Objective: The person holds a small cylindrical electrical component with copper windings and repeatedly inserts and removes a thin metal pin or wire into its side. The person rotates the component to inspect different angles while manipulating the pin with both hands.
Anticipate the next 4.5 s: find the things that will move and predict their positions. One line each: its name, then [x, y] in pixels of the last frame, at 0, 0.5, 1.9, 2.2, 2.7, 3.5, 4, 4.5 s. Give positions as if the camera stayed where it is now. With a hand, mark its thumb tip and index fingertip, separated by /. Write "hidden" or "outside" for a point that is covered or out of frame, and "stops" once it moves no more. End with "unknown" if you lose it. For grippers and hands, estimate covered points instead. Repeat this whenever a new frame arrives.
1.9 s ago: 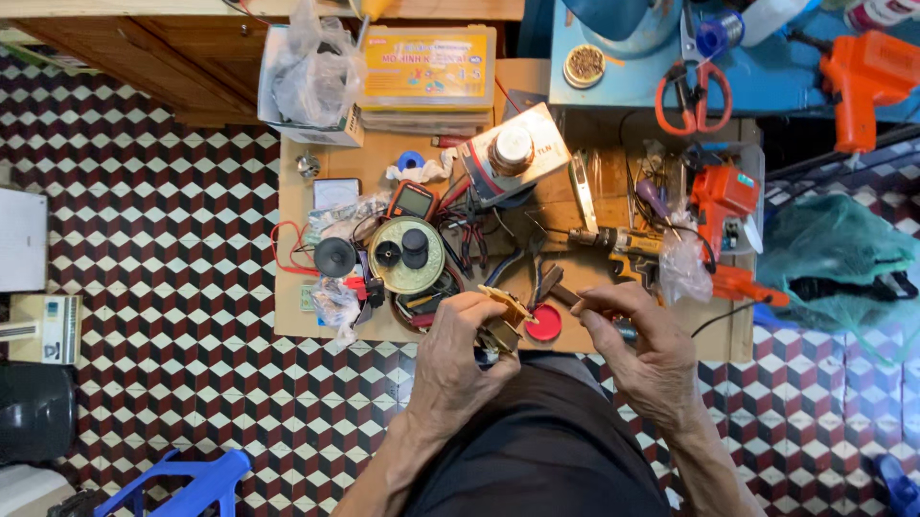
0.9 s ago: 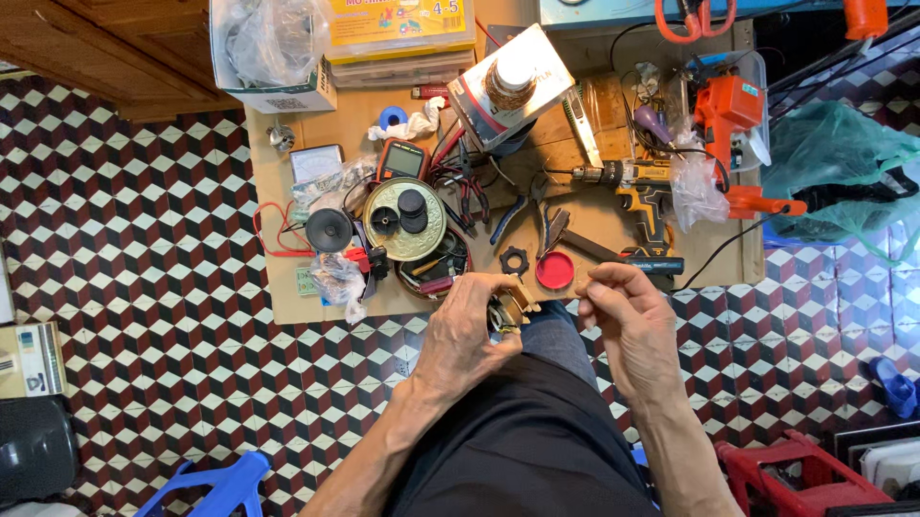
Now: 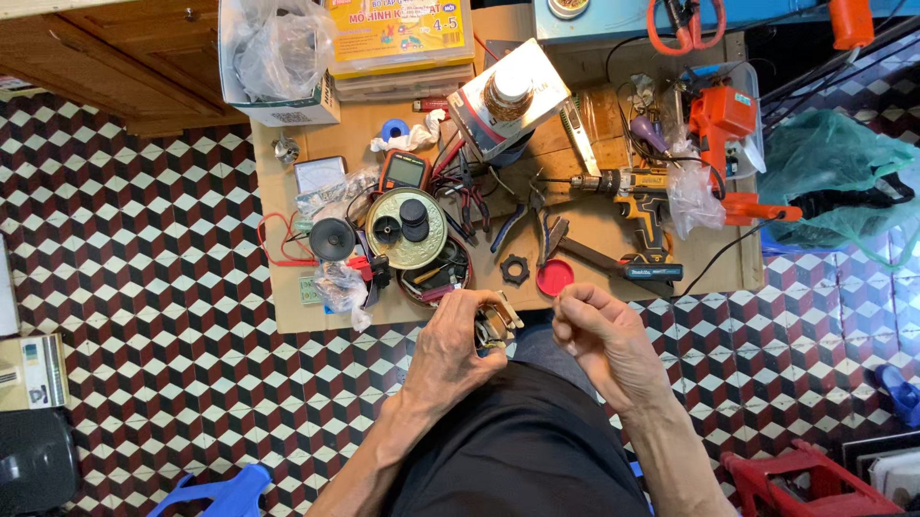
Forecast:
small component with copper windings: [496, 322] [493, 323] [481, 355] [477, 361] [473, 361] [473, 360] [459, 351] [437, 353]
thin metal wire pin: [552, 299] [561, 283] [519, 313] [522, 312] [519, 303] [551, 272] [559, 264] [571, 238]
left hand: [493, 341]/[493, 299] [493, 344]/[488, 299] [484, 377]/[479, 329] [481, 384]/[476, 335] [479, 384]/[470, 337] [478, 381]/[469, 334] [464, 373]/[452, 325] [443, 373]/[430, 323]
right hand: [572, 304]/[565, 302] [590, 291]/[576, 279] [558, 296]/[545, 293] [558, 294]/[545, 292] [556, 287]/[549, 289] [556, 288]/[577, 265] [574, 267]/[569, 258] [598, 231]/[585, 238]

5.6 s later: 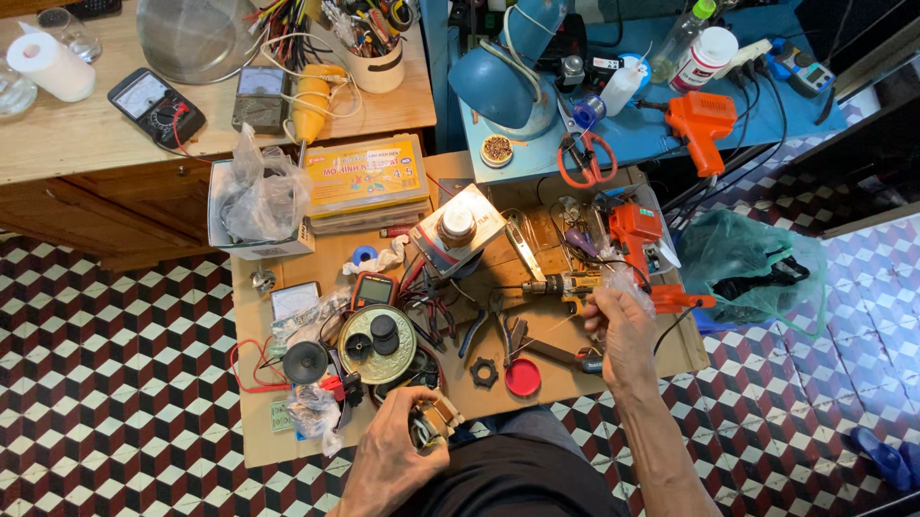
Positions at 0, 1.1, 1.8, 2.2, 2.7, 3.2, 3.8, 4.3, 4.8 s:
small component with copper windings: [434, 421] [455, 277] [455, 278] [471, 303] [452, 337] [487, 372] [468, 323] [485, 280] [476, 258]
thin metal wire pin: [582, 290] [587, 351] [586, 351] [646, 291] [653, 278] [597, 293] [511, 317] [511, 294] [508, 301]
left hand: [440, 439]/[427, 393] [462, 295]/[436, 217] [463, 297]/[435, 218] [480, 337]/[455, 264] [460, 362]/[444, 297] [486, 399]/[480, 338] [488, 352]/[442, 297] [495, 306]/[467, 254] [484, 274]/[453, 231]
right hand: [601, 290]/[591, 298] [599, 333]/[592, 344] [601, 325]/[592, 334] [649, 300]/[648, 295] [684, 279]/[674, 282] [554, 319]/[534, 301] [526, 340]/[522, 334] [532, 304]/[527, 306] [527, 306]/[521, 310]

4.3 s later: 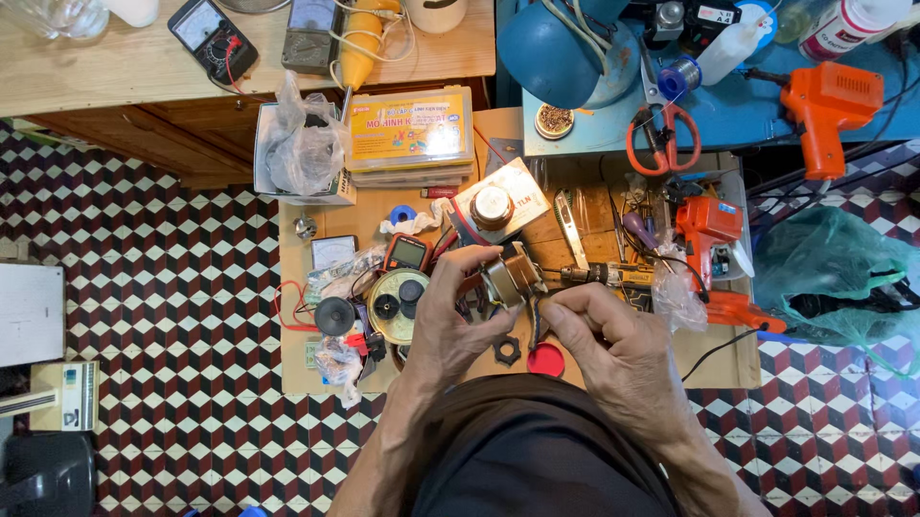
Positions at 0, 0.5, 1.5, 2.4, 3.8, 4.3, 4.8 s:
small component with copper windings: [510, 277] [504, 253] [531, 292] [512, 275] [514, 301] [496, 294] [509, 300]
thin metal wire pin: [535, 299] [535, 299] [540, 256] [543, 278] [526, 276] [629, 245] [557, 275]
left hand: [518, 306]/[494, 247] [508, 275]/[485, 217] [532, 324]/[511, 256] [498, 309]/[483, 234] [521, 337]/[509, 272] [507, 326]/[487, 271] [517, 329]/[496, 276]
right hand: [555, 315]/[551, 313] [553, 309]/[548, 309] [550, 250]/[559, 250] [547, 289]/[537, 296] [536, 282]/[543, 280] [681, 215]/[644, 233] [600, 267]/[572, 272]

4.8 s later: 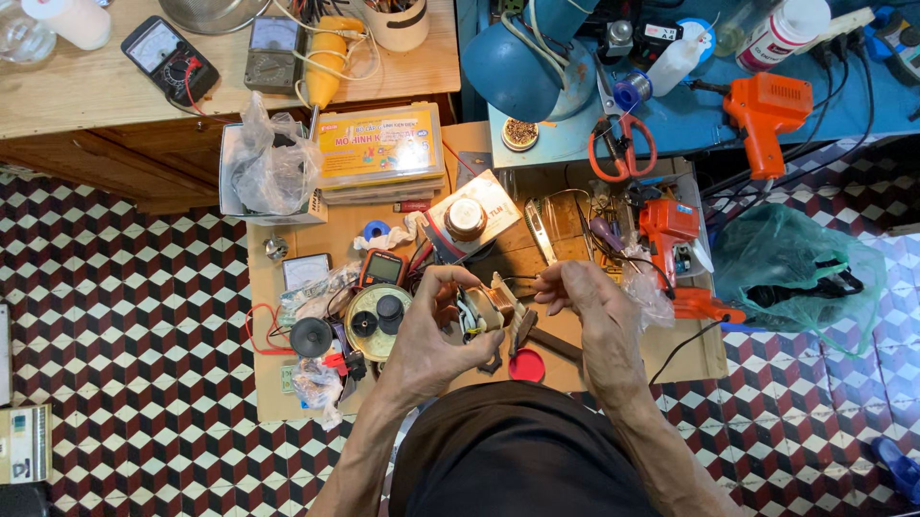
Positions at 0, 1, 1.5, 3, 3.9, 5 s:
small component with copper windings: [487, 309] [492, 312] [508, 316] [515, 315] [501, 333] [413, 385]
thin metal wire pin: [532, 281] [533, 297] [540, 295] [553, 308] [555, 295] [470, 191]
left hand: [496, 337]/[473, 286] [499, 337]/[480, 289] [515, 342]/[497, 292] [523, 338]/[506, 292] [508, 359]/[491, 312] [420, 407]/[405, 370]
right hand: [572, 271]/[546, 277] [561, 293]/[552, 291] [554, 291]/[557, 283] [569, 303]/[571, 294] [586, 295]/[576, 292] [490, 175]/[482, 181]

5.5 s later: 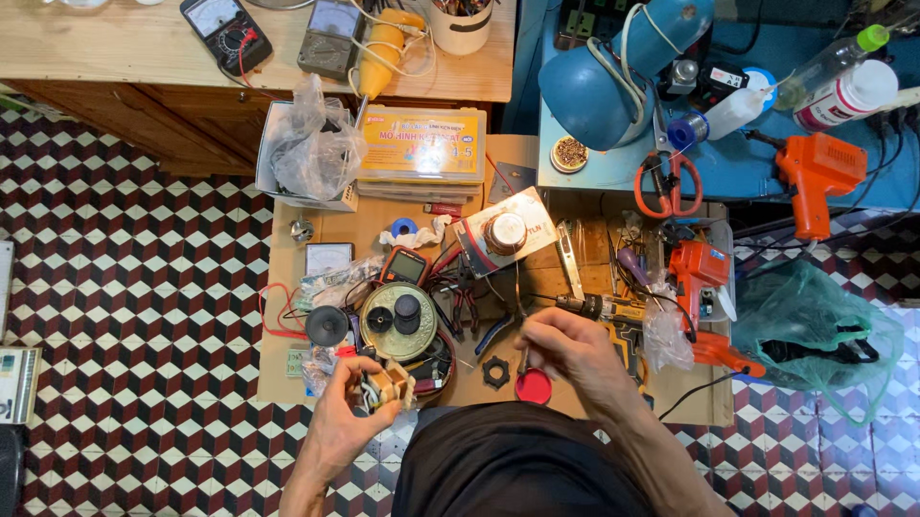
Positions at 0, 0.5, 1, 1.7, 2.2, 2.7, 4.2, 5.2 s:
small component with copper windings: [385, 389] [447, 344] [505, 328] [500, 305] [509, 280] [514, 262] [513, 292] [506, 349]
thin metal wire pin: [523, 355] [587, 383] [665, 301] [530, 324] [539, 310] [534, 301] [531, 331] [514, 319]
left hand: [395, 407]/[377, 372] [456, 368]/[442, 325] [509, 361]/[497, 299] [507, 339]/[490, 285] [515, 310]/[492, 257] [517, 294]/[490, 242] [507, 320]/[492, 254] [494, 387]/[504, 313]
right hand: [533, 326]/[524, 339] [621, 362]/[608, 368] [681, 332]/[689, 312] [541, 343]/[544, 332] [548, 329]/[551, 315] [547, 321]/[547, 310] [539, 355]/[537, 353] [528, 322]/[520, 320]

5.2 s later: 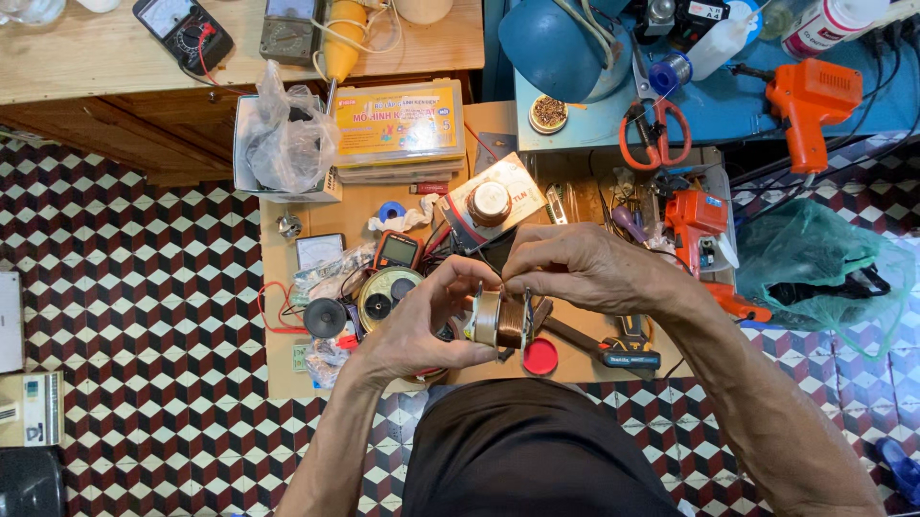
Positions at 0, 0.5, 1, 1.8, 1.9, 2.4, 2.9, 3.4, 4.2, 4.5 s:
small component with copper windings: [499, 320] [496, 320] [501, 322] [502, 332] [501, 331] [503, 319] [503, 322] [485, 333] [472, 326] [491, 334]
thin metal wire pin: [505, 289] [502, 290] [506, 290] [527, 291] [532, 296] [542, 285] [545, 288] [502, 257] [513, 271] [558, 309]
left hand: [490, 359]/[495, 284] [493, 361]/[497, 285] [500, 361]/[504, 280] [504, 372]/[496, 291] [501, 369]/[494, 291] [508, 354]/[496, 284] [511, 354]/[515, 284] [485, 366]/[500, 300] [474, 353]/[488, 295] [493, 359]/[510, 306]
right hand: [519, 290]/[510, 289] [513, 289]/[504, 289] [510, 288]/[506, 294] [541, 299]/[529, 299] [545, 304]/[537, 303] [572, 275]/[564, 289] [566, 300]/[572, 296] [525, 274]/[532, 267] [544, 273]/[535, 238] [583, 302]/[580, 270]

